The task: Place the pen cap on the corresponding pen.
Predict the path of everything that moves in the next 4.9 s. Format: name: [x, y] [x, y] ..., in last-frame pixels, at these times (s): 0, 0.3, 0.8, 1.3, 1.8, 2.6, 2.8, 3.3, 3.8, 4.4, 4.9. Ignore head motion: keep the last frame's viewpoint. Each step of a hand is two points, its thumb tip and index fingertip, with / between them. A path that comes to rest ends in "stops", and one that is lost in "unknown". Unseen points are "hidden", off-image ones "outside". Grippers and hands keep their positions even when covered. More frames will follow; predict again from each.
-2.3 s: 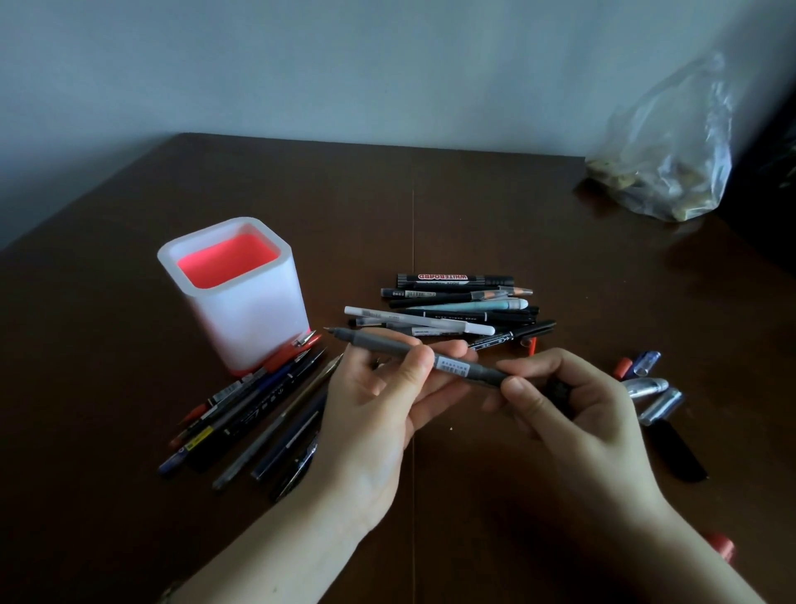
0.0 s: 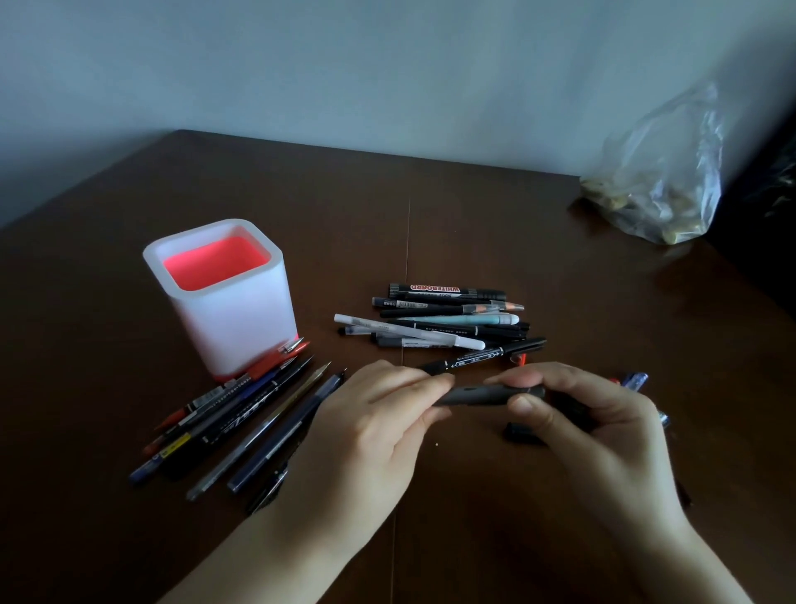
gray double-ended marker: hidden [431, 327] [404, 359] [404, 364] [410, 375] [459, 309] [467, 327] stops
long gray marker cap: hidden [445, 289] [333, 335] [333, 351] [338, 363] [420, 314] stops
short gray marker cap: hidden hidden [533, 392] [518, 380] [491, 388] [513, 303] [528, 327] stops
peach pen: hidden hidden hidden hidden hidden [358, 405] [376, 406] [467, 443] [447, 425] [434, 412] [440, 425]
clear rounded pen cap: [631, 418] [631, 418] [631, 418] [631, 418] [631, 418] [631, 418] [631, 418] [631, 418] [609, 391] [584, 361] [548, 401]

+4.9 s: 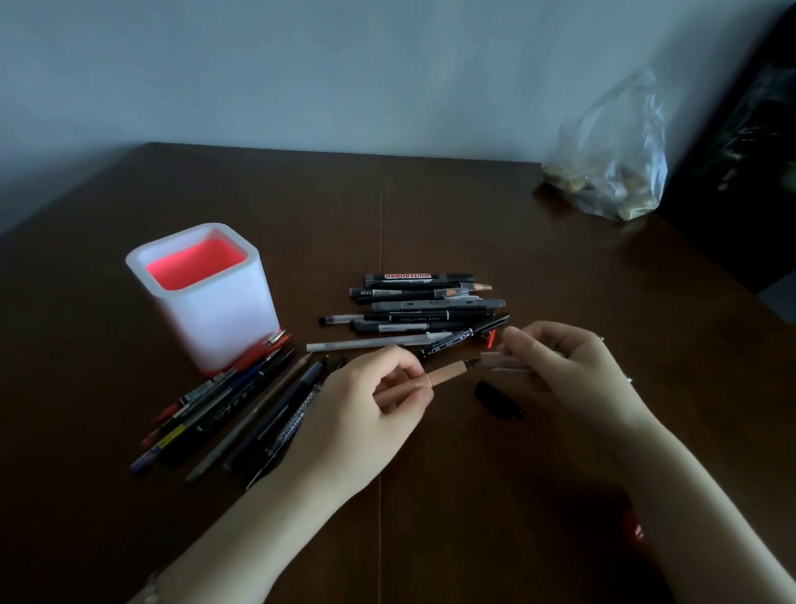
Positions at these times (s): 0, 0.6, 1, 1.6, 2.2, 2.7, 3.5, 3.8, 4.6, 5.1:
peach pen: [408, 389] [429, 407] [442, 408] [426, 301] [421, 296] stops
clear rounded pen cap: [504, 361] [479, 397] [484, 398] [469, 307] [466, 298] stops
black pen with printed barrel: [289, 430] [289, 430] [289, 430] [332, 377] [402, 377] [405, 383] [410, 393] [407, 387] [414, 390] [420, 388]
black marker cap: [499, 401] [499, 401] [499, 401] [499, 401] [495, 401] [504, 333] [464, 379] [536, 394] [560, 456] [560, 456]
black pen cap: [616, 425] [616, 425] [616, 425] [616, 425] [616, 425] [616, 425] [616, 425] [602, 406] [555, 339] [484, 363]
left hand: [430, 390]/[432, 383] [453, 410]/[450, 396] [460, 407]/[460, 401] [329, 386]/[321, 368] [409, 376]/[404, 368] [417, 382]/[424, 374] [440, 387]/[438, 379] [428, 394]/[426, 377] [434, 391]/[435, 370] [439, 392]/[441, 374]
right hand: [500, 330]/[496, 358] [470, 361]/[463, 391] [458, 367]/[464, 394] [451, 302]/[454, 291] [491, 377]/[491, 343] [502, 331]/[497, 318] [450, 382]/[441, 368] [521, 380]/[512, 377] [542, 340]/[554, 302] [484, 367]/[483, 340]

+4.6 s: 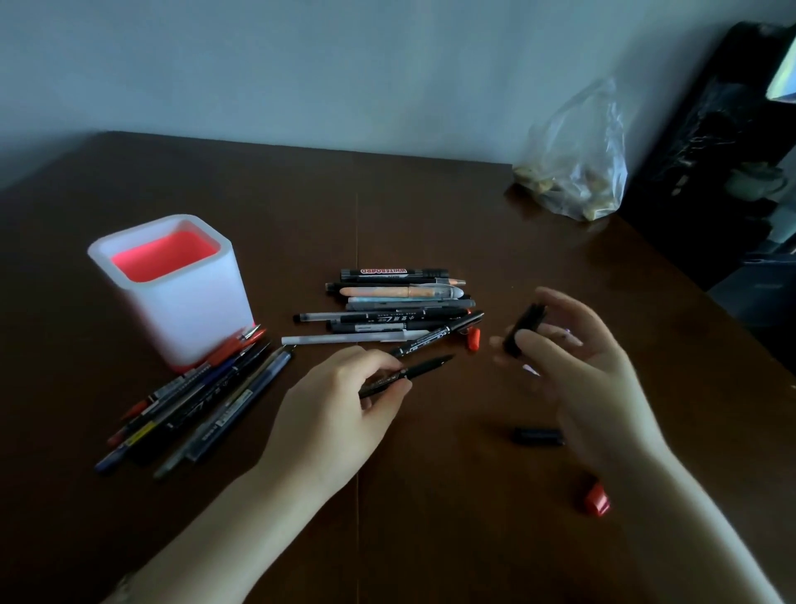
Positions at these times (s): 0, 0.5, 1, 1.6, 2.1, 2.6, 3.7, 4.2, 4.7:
black pen with printed barrel: [392, 380] [398, 377] [394, 384] [394, 284] [345, 298] stops
black pen cap: [525, 329] [460, 352] [445, 366] [435, 270] [388, 298] stops
dark translucent gel pen: [241, 402] [241, 402] [241, 402] [285, 366] [391, 369] [388, 380] [384, 382] [380, 374] [393, 384]
frosted white pen cap: hidden hidden hidden [537, 382] [537, 382] [494, 319] [471, 339] [470, 349] [468, 360]
left hand: [411, 381]/[412, 362] [416, 381]/[418, 365] [419, 381]/[424, 371] [280, 362]/[272, 348] [405, 369]/[410, 353] [411, 378]/[423, 352] [413, 380]/[420, 353] [407, 371]/[412, 344] [421, 386]/[427, 359]
right hand: [514, 331]/[524, 294] [459, 357]/[458, 332] [453, 376]/[439, 349] [444, 258]/[443, 263] [532, 363]/[536, 358] [502, 309]/[500, 298] [487, 337]/[482, 323] [477, 344]/[465, 321] [486, 347]/[456, 347]

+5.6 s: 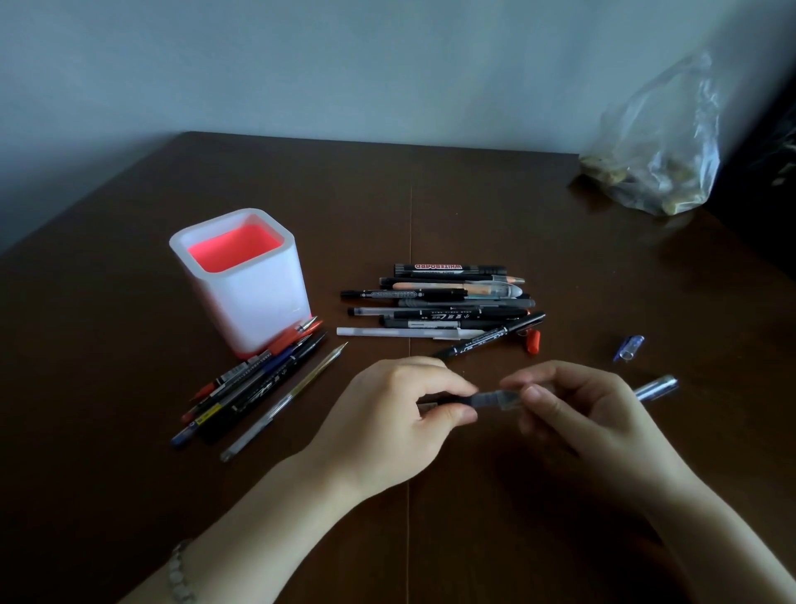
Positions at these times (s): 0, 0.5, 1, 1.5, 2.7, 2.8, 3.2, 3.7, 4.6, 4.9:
black marker cap: [605, 451] [605, 451] [605, 451] [605, 451] [605, 451] [605, 451] [605, 451] [605, 451] [624, 453] [621, 276]
dark translucent gel pen: [448, 401] [444, 383] [456, 280] [441, 287] stops
frosted white pen cap: [504, 399] [506, 385] [499, 283] [488, 300] stops
gold gel pen: [284, 402] [284, 402] [335, 348] [464, 380] [451, 369] [452, 371] [452, 376] [467, 277] [460, 286] [460, 286]
clear slim pen cap: [654, 389] [654, 389] [654, 389] [654, 389] [530, 343] [523, 348] [486, 367] [514, 285] [514, 301] [514, 301]
black twin-tip marker: [265, 386] [265, 386] [265, 386] [265, 386] [265, 386] [265, 386] [265, 386] [265, 386] [434, 360] [429, 365]
left hand: [476, 403]/[488, 385] [467, 391]/[475, 371] [324, 365]/[321, 344] [470, 387]/[478, 369] [455, 375]/[466, 359] [454, 378]/[468, 363] [462, 385]/[461, 370] [408, 355]/[410, 319] [450, 358]/[457, 335] [444, 358]/[459, 341]
right hand: [526, 395]/[493, 388] [499, 391]/[480, 369] [495, 280]/[490, 267] [673, 378]/[649, 356] [545, 309]/[519, 332] [536, 313]/[513, 336] [493, 341]/[464, 361] [533, 287]/[524, 279] [581, 451]/[567, 425] [571, 289]/[573, 254]

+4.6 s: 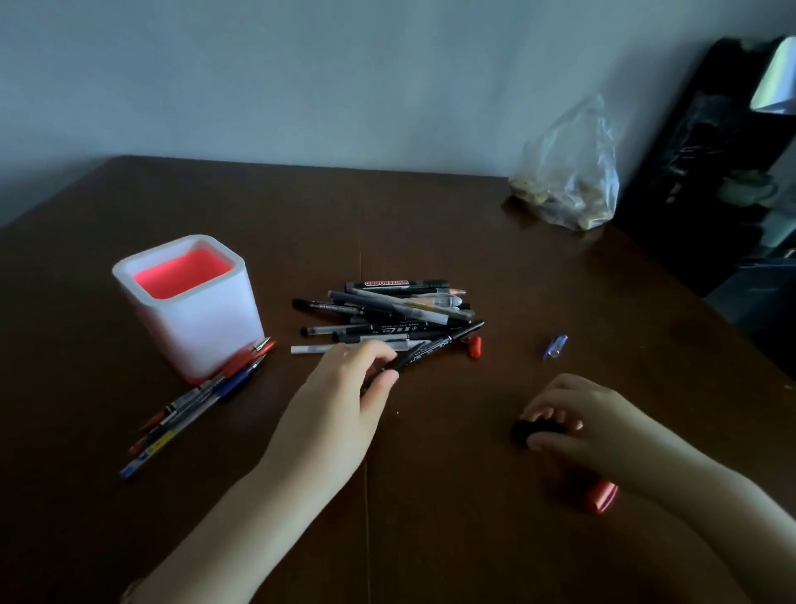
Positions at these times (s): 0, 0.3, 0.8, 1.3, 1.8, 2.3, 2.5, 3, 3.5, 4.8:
black marker cap: [539, 431] [513, 285] [456, 334] [440, 340] [419, 357] [445, 310] [432, 280] hidden hidden hidden
black twin-tip marker: [383, 370] [378, 375] [385, 377] [397, 379] [399, 387] [436, 313] [412, 291] [397, 303] stops
red gel pen: [205, 385] [205, 385] [205, 385] [205, 385] [205, 385] [239, 361] [251, 352] [347, 334] [365, 359] [385, 379]
small red marker cap: [475, 347] [475, 347] [475, 347] [475, 347] [475, 347] [475, 347] [475, 347] [475, 347] [482, 349] [575, 409]
left hand: [397, 367]/[403, 346] [393, 368]/[405, 351] [398, 376]/[411, 354] [408, 383]/[419, 360] [410, 388]/[417, 374] [310, 341]/[302, 323] [235, 372]/[230, 356] [344, 357]/[341, 342] [378, 360]/[381, 338] [397, 379]/[401, 358]
right hand: [518, 441]/[505, 418] [496, 298]/[494, 268] [446, 341]/[438, 338] [442, 347]/[435, 338] [425, 369]/[412, 359] [458, 322]/[451, 297] [439, 291]/[428, 279] [526, 328]/[517, 321] [484, 356]/[485, 352] [455, 406]/[444, 392]

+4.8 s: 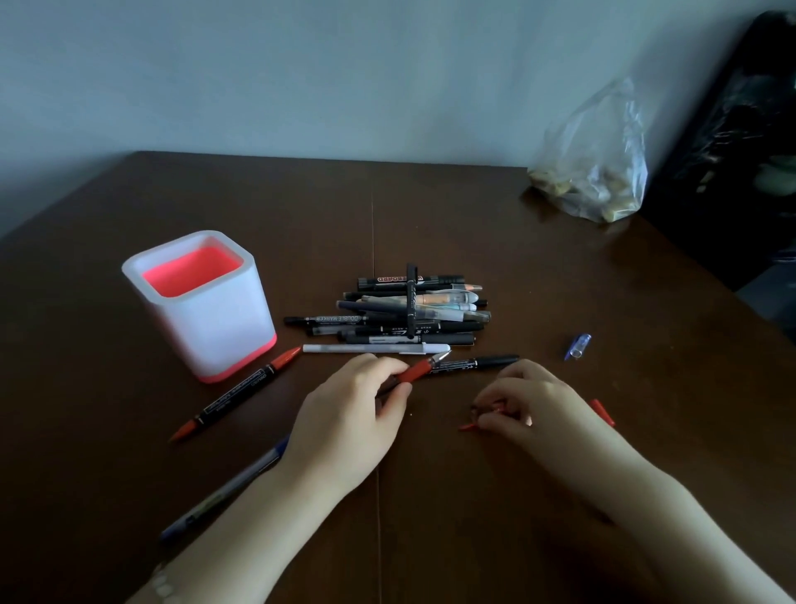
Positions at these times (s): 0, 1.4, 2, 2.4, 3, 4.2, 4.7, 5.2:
red gel pen: [398, 380] [408, 380] [449, 415] stops
red and clear pen cap: [479, 418] [460, 364] [510, 419] stops
blue gel pen: [239, 481] [239, 481] [262, 447] [437, 390] [412, 366] [433, 348] [446, 398] [446, 398]
blue and clear pen cap: [577, 346] [577, 346] [577, 346] [577, 346] [501, 298] [500, 340] [503, 408] [503, 408]
black marker with red tips: [236, 395] [236, 395] [236, 395] [236, 395] [236, 395] hidden hidden [431, 381]
left hand: [410, 381]/[415, 358] [417, 379]/[429, 353] [287, 440]/[272, 431] [445, 380]/[435, 375] [417, 376]/[414, 367] unknown
right hand: [471, 409]/[460, 393] [452, 360]/[436, 357] [497, 341]/[486, 332] [594, 328]/[587, 317] [495, 304]/[501, 274] [492, 338]/[488, 328] [592, 395]/[602, 383] [625, 404]/[596, 379]

